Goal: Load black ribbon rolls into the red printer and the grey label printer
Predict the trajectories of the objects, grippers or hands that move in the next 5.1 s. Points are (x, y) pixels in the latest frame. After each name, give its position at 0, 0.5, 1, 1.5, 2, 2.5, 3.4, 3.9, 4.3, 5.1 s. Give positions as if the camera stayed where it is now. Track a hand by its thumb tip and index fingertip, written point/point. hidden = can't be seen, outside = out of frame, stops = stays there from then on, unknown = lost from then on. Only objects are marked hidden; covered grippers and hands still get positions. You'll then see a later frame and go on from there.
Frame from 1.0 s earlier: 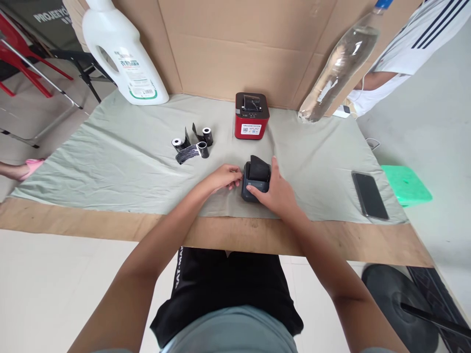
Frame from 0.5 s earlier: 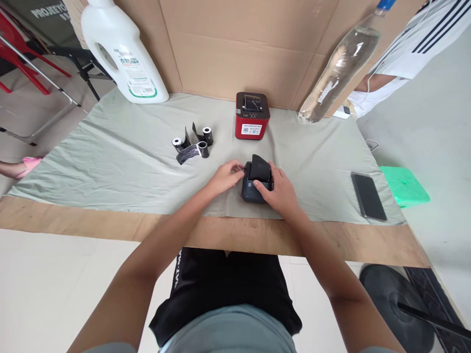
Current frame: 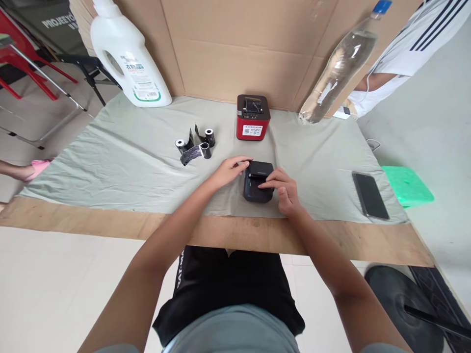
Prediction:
black ribbon roll with white core: hidden hidden (259, 175) (259, 175) (259, 175) (260, 161) (251, 155) (251, 157) (252, 167) (255, 168)
left hand: (249, 164)/(254, 161) (250, 174)/(257, 161) (253, 151)/(246, 165) (249, 153)/(244, 155) (247, 152)/(243, 157) (255, 159)/(253, 157) (251, 158)/(252, 151) (253, 159)/(253, 151) (252, 185)/(260, 152) (254, 180)/(262, 160)
right hand: (281, 186)/(258, 191) (274, 185)/(259, 190) (277, 180)/(262, 187) (267, 167)/(266, 172) (263, 175)/(262, 171) (260, 167)/(259, 160) (254, 159)/(255, 153) (251, 161)/(254, 152) (257, 166)/(256, 150) (263, 169)/(261, 154)

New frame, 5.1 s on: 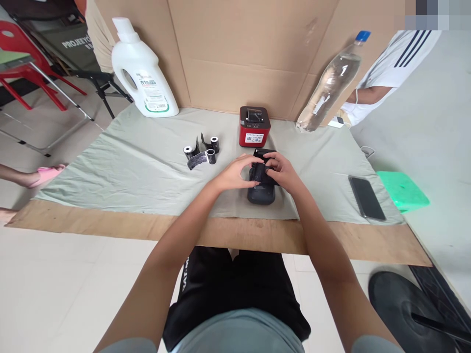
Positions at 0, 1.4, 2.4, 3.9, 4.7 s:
black ribbon roll with white core: (258, 172) (227, 147) stops
black ribbon roll with white core: (214, 144) (214, 144) (212, 129) (259, 175) hidden
left hand: (257, 183)/(264, 164) (243, 182)/(238, 168) (243, 181)/(237, 167) (255, 187)/(258, 187) (250, 179)/(253, 164)
right hand: (266, 173)/(264, 159) (227, 150)/(225, 139) (216, 133)/(212, 127) (263, 170)/(263, 167) (267, 178)/(266, 166)

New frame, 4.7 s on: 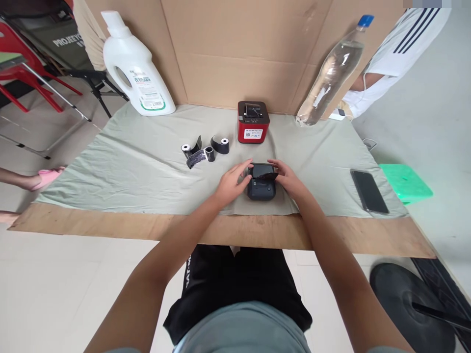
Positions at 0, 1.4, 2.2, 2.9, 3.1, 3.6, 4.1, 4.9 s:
dark grey label printer: (262, 182) (291, 138) (285, 129) (290, 131) stops
red printer with black lid: (252, 123) (252, 123) (252, 123) (262, 133) (259, 161) (261, 166) (261, 167) (261, 170)
left hand: (249, 176)/(253, 160) (253, 185)/(266, 173) (240, 135)/(238, 122) (248, 141)/(248, 130) (243, 171)/(242, 158) (244, 179)/(242, 163) (240, 181)/(248, 172) (252, 182)/(260, 163)
right hand: (267, 174)/(265, 161) (283, 151)/(305, 131) (274, 130)/(291, 114) (259, 152)/(278, 128) (258, 180)/(276, 154) (257, 187)/(278, 163) (272, 181)/(274, 165) (283, 154)/(277, 136)

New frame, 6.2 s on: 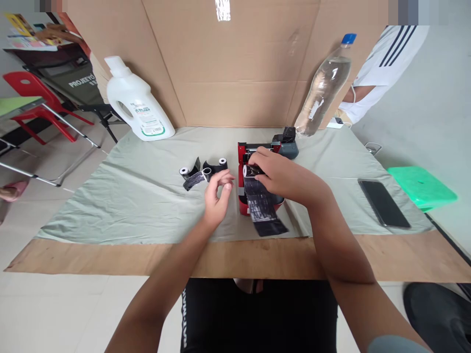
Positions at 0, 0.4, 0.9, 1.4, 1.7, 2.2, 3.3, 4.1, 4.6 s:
black ribbon roll with printed tail: (252, 171) (236, 174) (232, 173) (228, 174) (234, 179) (244, 186) (209, 209) (208, 209) (210, 212)
left hand: (229, 185)/(230, 171) (231, 183)/(227, 172) (230, 179)/(226, 169) (230, 181)/(223, 171) (240, 193)/(230, 169) (245, 208)/(240, 174) (180, 251)/(180, 235) (178, 252)/(188, 231) (176, 254)/(186, 234)
right hand: (261, 176)/(253, 177) (241, 179)/(237, 176) (237, 178)/(231, 173) (233, 176)/(229, 170) (237, 177)/(231, 168) unknown

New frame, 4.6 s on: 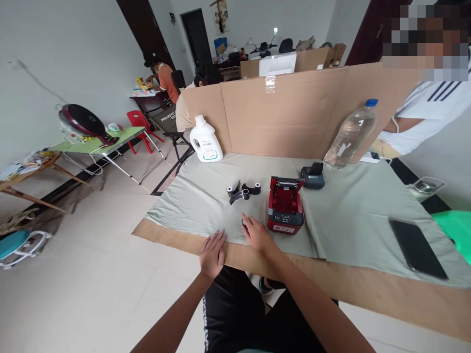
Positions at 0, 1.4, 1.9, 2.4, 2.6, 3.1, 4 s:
black ribbon roll with printed tail: (244, 224) (247, 225) (250, 220) (242, 202) stops
black ribbon roll with white core: (230, 192) (230, 192) (230, 192) (230, 192) (230, 192) (227, 189) (294, 224)
left hand: (220, 248)/(227, 236) (232, 269)/(240, 264) (267, 309)/(264, 309) (269, 312)/(265, 310) (269, 319)/(263, 317) (268, 312)/(266, 310) (277, 315)/(276, 318)
right hand: (244, 226)/(241, 214) (246, 227)/(243, 214) (246, 220)/(243, 210) (236, 202)/(238, 195) (232, 185)/(232, 182) (227, 189)/(225, 187) (291, 229)/(304, 224)

